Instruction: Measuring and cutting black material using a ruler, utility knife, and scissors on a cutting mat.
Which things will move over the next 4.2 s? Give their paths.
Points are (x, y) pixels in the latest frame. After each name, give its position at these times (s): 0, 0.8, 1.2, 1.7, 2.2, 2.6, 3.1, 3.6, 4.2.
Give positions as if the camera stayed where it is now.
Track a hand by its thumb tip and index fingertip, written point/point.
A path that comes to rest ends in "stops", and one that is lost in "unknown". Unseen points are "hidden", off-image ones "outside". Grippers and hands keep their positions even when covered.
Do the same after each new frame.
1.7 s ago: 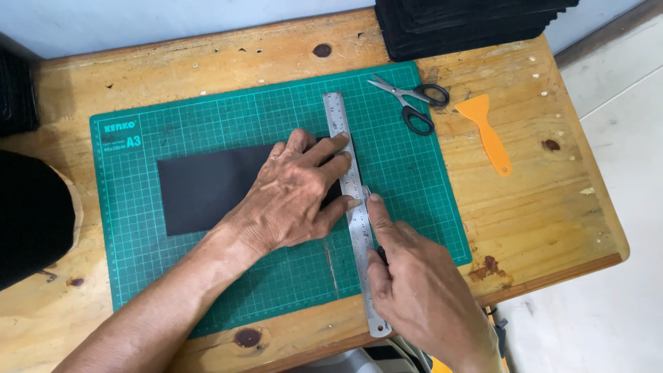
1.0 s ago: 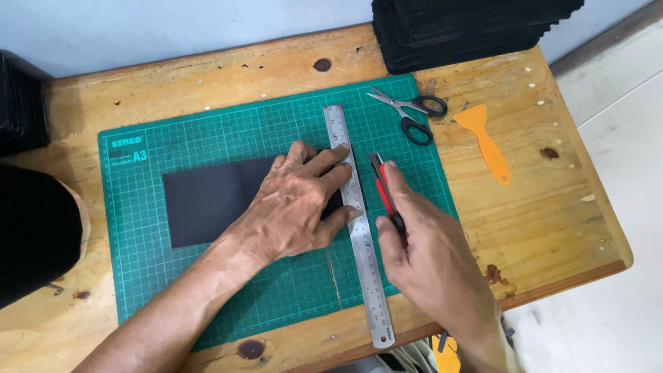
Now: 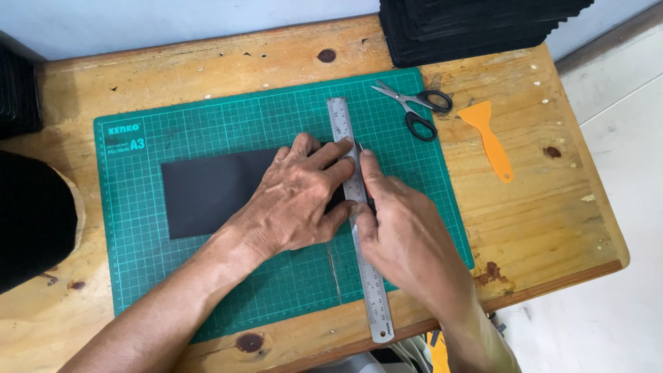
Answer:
red utility knife: (369, 191) (406, 250) (395, 206) (382, 200) (405, 190) (420, 164) (423, 170) (426, 176) (426, 176)
thin black offcut strip: hidden hidden hidden (363, 169) (371, 161) (371, 173) (382, 137) (500, 140) (528, 147)
left hand: (354, 206)/(351, 172) (358, 209)/(355, 166) (357, 210)/(355, 165) (354, 209)/(353, 167) (353, 213)/(347, 169) (350, 218)/(339, 171) (349, 220)/(336, 175) (350, 219)/(341, 167) (326, 215)/(305, 140)
right hand: (363, 207)/(364, 149) (398, 266)/(405, 214) (384, 224)/(398, 172) (374, 214)/(379, 165) (393, 205)/(404, 151) (380, 186)/(406, 151) (415, 124)/(416, 144) (530, 146)/(515, 129) (348, 229)/(347, 186)

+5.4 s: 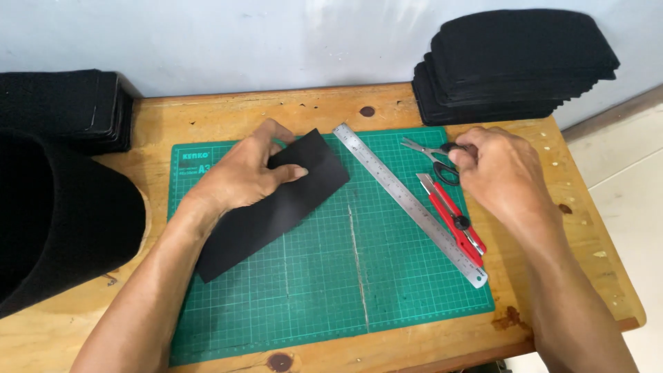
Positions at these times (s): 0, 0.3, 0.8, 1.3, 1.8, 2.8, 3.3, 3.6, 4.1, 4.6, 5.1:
black rectangular sheet: (259, 203) (261, 197) (270, 216) (259, 226) (201, 154) (317, 260) (332, 262) stops
orange plastic scraper: (494, 180) (490, 177) (492, 195) (493, 198) (508, 184) (473, 162) (349, 214) (329, 170) (319, 182) (308, 185) (296, 187)
left hand: (302, 170)/(292, 146) (311, 183)/(286, 161) (317, 221)/(300, 174) (303, 240)/(290, 178) (226, 123)/(233, 116) (320, 242)/(300, 198) (340, 275)/(321, 238) stops
right hand: (460, 151)/(457, 149) (495, 170)/(489, 170) (492, 188)/(490, 174) (488, 192)/(494, 177) (500, 177)/(511, 185) (477, 172)/(471, 143) (351, 225)/(337, 206) (335, 180)/(324, 166) (330, 188)/(328, 191) (319, 192)/(317, 192) (313, 190)/(308, 194)

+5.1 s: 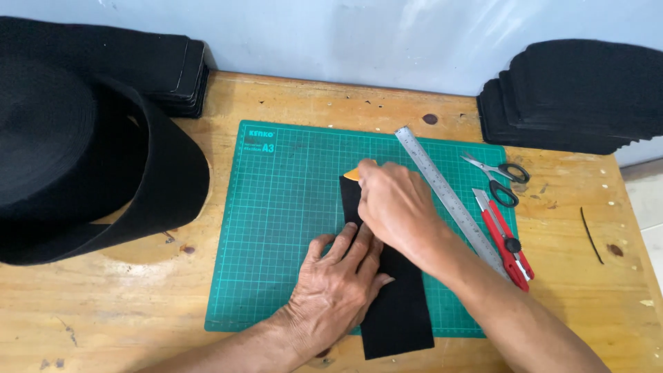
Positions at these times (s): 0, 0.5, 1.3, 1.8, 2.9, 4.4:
black rectangular sheet: (386, 262) (387, 260) (370, 264) (347, 273) (309, 185) (320, 192)
orange plastic scraper: (365, 180) (351, 171) (537, 182) (572, 239) stops
black-handled scissors: (497, 175) (497, 175) (497, 175) (497, 175) (424, 206) (418, 214)
left hand: (390, 274)/(378, 235) (390, 272)/(378, 234) (363, 273)/(368, 239) (406, 250)/(359, 210) (361, 156)/(354, 147) (379, 167)/(368, 155)
right hand: (375, 186)/(369, 189) (358, 177)/(352, 183) (536, 188)/(535, 186) (520, 190)/(533, 170) (420, 223)/(415, 237) (410, 232)/(416, 248)

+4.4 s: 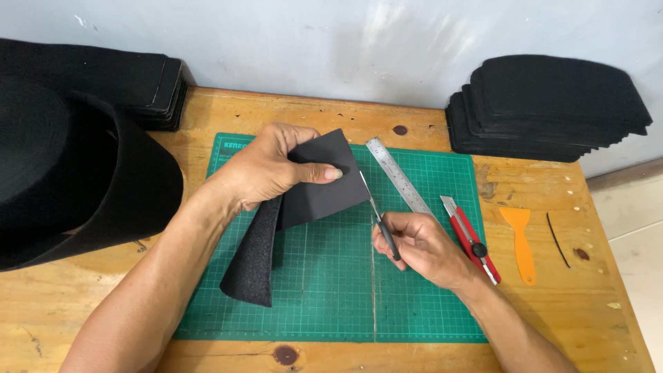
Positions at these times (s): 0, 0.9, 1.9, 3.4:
black rectangular sheet: (287, 200) (291, 209) (295, 219) (297, 233)
left hand: (343, 176)/(334, 165) (358, 185)/(349, 176) (360, 182)/(354, 189) (362, 186)/(362, 196)

